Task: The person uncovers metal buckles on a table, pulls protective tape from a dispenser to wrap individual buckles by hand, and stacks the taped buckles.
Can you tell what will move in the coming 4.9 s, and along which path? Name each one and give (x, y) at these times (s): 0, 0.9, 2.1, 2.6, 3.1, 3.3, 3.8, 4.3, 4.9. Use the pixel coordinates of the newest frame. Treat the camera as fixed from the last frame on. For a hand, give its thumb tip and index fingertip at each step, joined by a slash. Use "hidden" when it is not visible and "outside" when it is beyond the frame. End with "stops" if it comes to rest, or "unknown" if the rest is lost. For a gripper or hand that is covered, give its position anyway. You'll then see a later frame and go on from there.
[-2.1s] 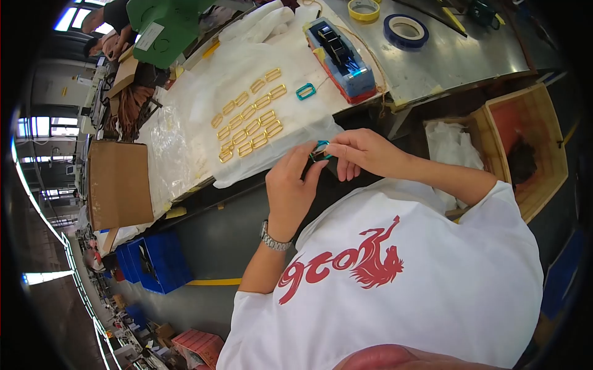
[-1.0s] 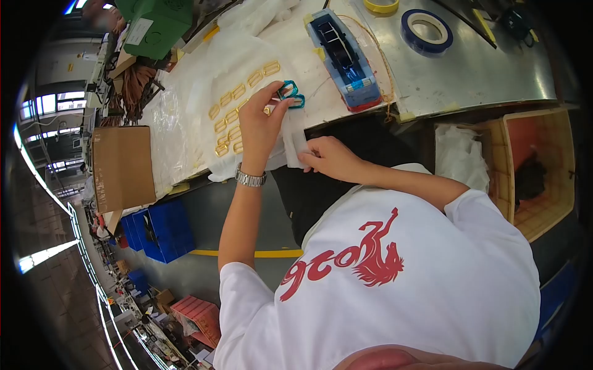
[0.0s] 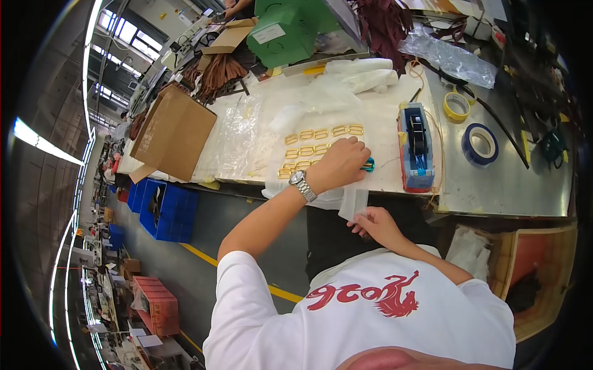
blue-taped buckle: (368, 164) (387, 153) stops
blue-taped buckle: (369, 167) (388, 156) stops
white wrapping sheet: (315, 148) (316, 145) (312, 144) (312, 144) (318, 144) (319, 143) (319, 140) (311, 136) (315, 137)
left hand: (362, 171)/(361, 159) (382, 164)/(379, 153) (361, 165)/(366, 151) (361, 157)/(363, 145) (292, 115)/(288, 106) (293, 120)/(284, 106) (288, 108)/(284, 107) (279, 94)/(276, 93) (268, 117)/(267, 111)
right hand: (355, 218)/(352, 225) (338, 218)/(334, 224) (337, 219)/(334, 226) (340, 220)/(336, 226) (353, 224)/(348, 231) (352, 221)/(349, 220) (345, 206)/(335, 213) (348, 194)/(340, 199) (389, 223)/(388, 215)

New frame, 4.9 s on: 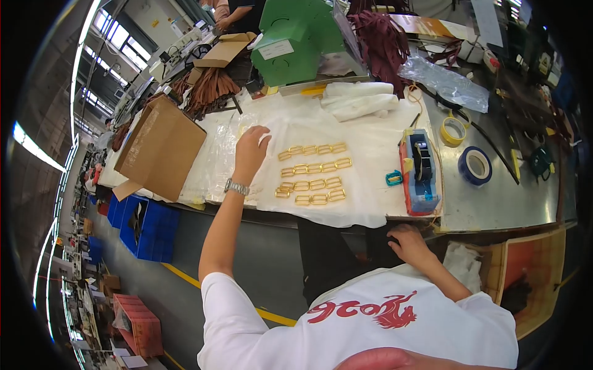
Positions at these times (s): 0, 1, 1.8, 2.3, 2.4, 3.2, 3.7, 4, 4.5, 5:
left hand: (268, 138)/(267, 132) (355, 264)/(354, 261) (355, 261)/(355, 258) (324, 245)/(325, 242) (318, 246)/(320, 244) (319, 244)/(320, 243) (367, 267)/(365, 265) (368, 264)/(365, 264) (368, 260)/(367, 259) (370, 253)/(370, 253)
right hand: (390, 245)/(388, 237) (404, 251)/(399, 248) (404, 248)/(398, 247) (412, 251)/(406, 249) (411, 250)/(405, 249) (413, 260)/(408, 259) (414, 256)/(409, 255) stops

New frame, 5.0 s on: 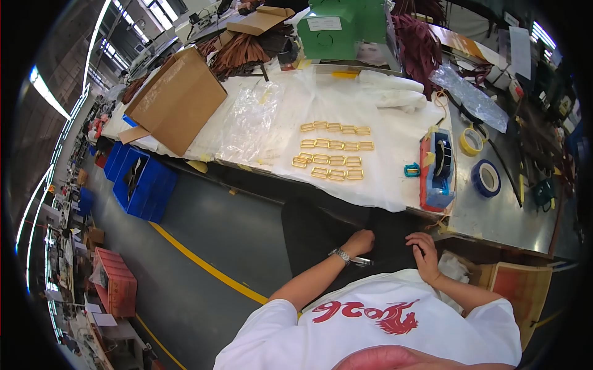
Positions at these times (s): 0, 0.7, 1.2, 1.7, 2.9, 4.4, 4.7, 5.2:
gold metal buckle: (355, 175) (355, 175) (355, 175) (355, 175) (358, 173) (391, 189) (400, 190) (424, 202)
strip of blue protective tape: hidden hidden hidden hidden hidden (437, 189) (437, 188) (439, 210)
left hand: (370, 244)/(370, 244) (370, 243)/(368, 244) (369, 244)/(367, 244) (370, 245)/(368, 245) (360, 177)/(358, 175) (393, 185)/(395, 187) (405, 186)/(405, 190) (433, 194)/(431, 201)
right hand: (415, 248)/(410, 245) (416, 249)/(412, 246) (416, 248)/(412, 246) (416, 248)/(413, 246) (416, 247)/(415, 243) (445, 194)/(437, 186) (438, 183)/(436, 187) (441, 214)/(435, 214)

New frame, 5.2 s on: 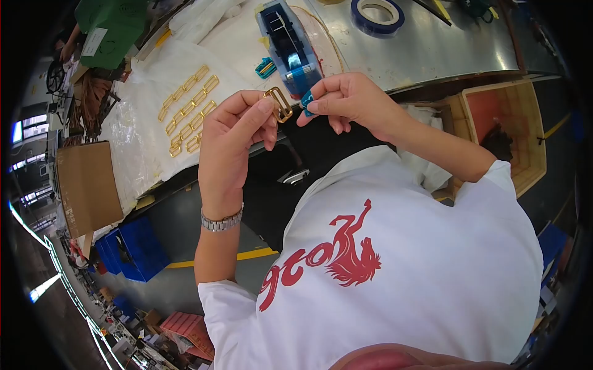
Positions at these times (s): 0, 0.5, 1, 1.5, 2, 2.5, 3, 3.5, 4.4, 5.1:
gold metal buckle: (278, 105) (296, 110) (297, 106) (305, 117) (303, 129) (298, 118) (316, 105) (318, 100) (320, 110) (320, 110)
left hand: (263, 100)/(272, 105) (300, 98)/(302, 106) (303, 100)/(303, 103) (303, 110)/(313, 110) (303, 113)/(314, 118) (300, 98)/(310, 109) (302, 112)/(308, 119) (311, 121)/(308, 111) (315, 133)/(314, 124) (313, 132)/(313, 125)
right hand: (310, 103)/(307, 105) (316, 111)/(305, 112) (308, 116)/(303, 114) (316, 130)/(310, 128) (332, 150)/(326, 133) (311, 125)/(311, 102) (308, 115)/(304, 98) (310, 110)/(305, 103) (314, 121)/(306, 115) (314, 122)/(307, 115)

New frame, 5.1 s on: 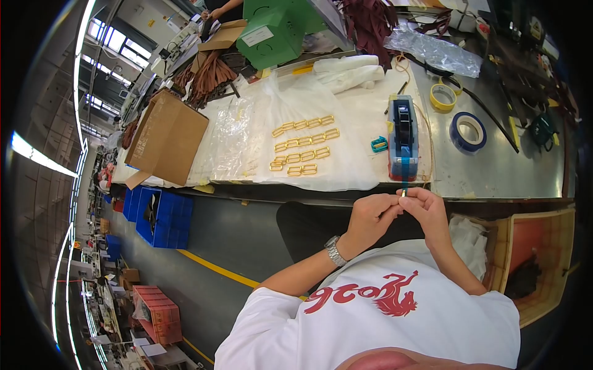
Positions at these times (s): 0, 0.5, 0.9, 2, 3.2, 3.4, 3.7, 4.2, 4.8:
gold metal buckle: (404, 194) (403, 194) (401, 195) (397, 183) (399, 182) (399, 182) (399, 178) (395, 205) (377, 219)
left hand: (399, 207)/(401, 202) (399, 208)/(402, 201) (398, 207)/(400, 202) (401, 175)/(398, 182) (401, 169)/(395, 176) (395, 170)/(395, 177) (396, 193)/(405, 172) (392, 212)/(400, 197) (372, 222)/(373, 209)
right hand: (403, 200)/(398, 193) (403, 201)/(398, 193) (401, 200)/(398, 194) (402, 199)/(399, 182) (402, 190)/(405, 181) (402, 189)/(405, 179) (400, 185)/(402, 177) (406, 204)/(401, 205) (382, 217)/(377, 217)

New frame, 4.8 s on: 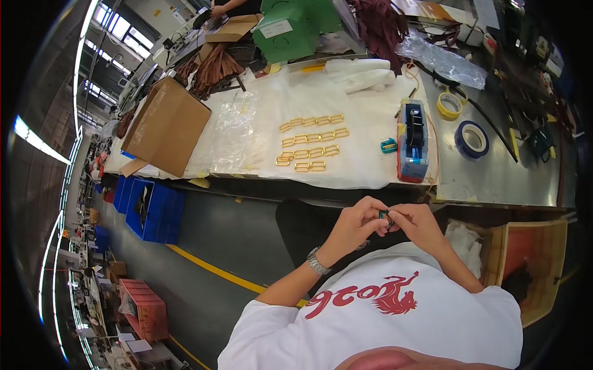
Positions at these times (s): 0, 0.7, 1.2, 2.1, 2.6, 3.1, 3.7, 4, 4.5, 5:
gold metal buckle: (385, 218) (382, 227) (386, 229) (390, 141) stops
left hand: (382, 220)/(383, 208) (378, 233)/(380, 218) (382, 236)/(383, 221) (390, 150)/(386, 140) (383, 164)/(385, 153) (355, 231)/(353, 228) (356, 236)/(352, 236) (356, 236)/(352, 235) (361, 238)/(357, 236) (368, 235)/(365, 235)

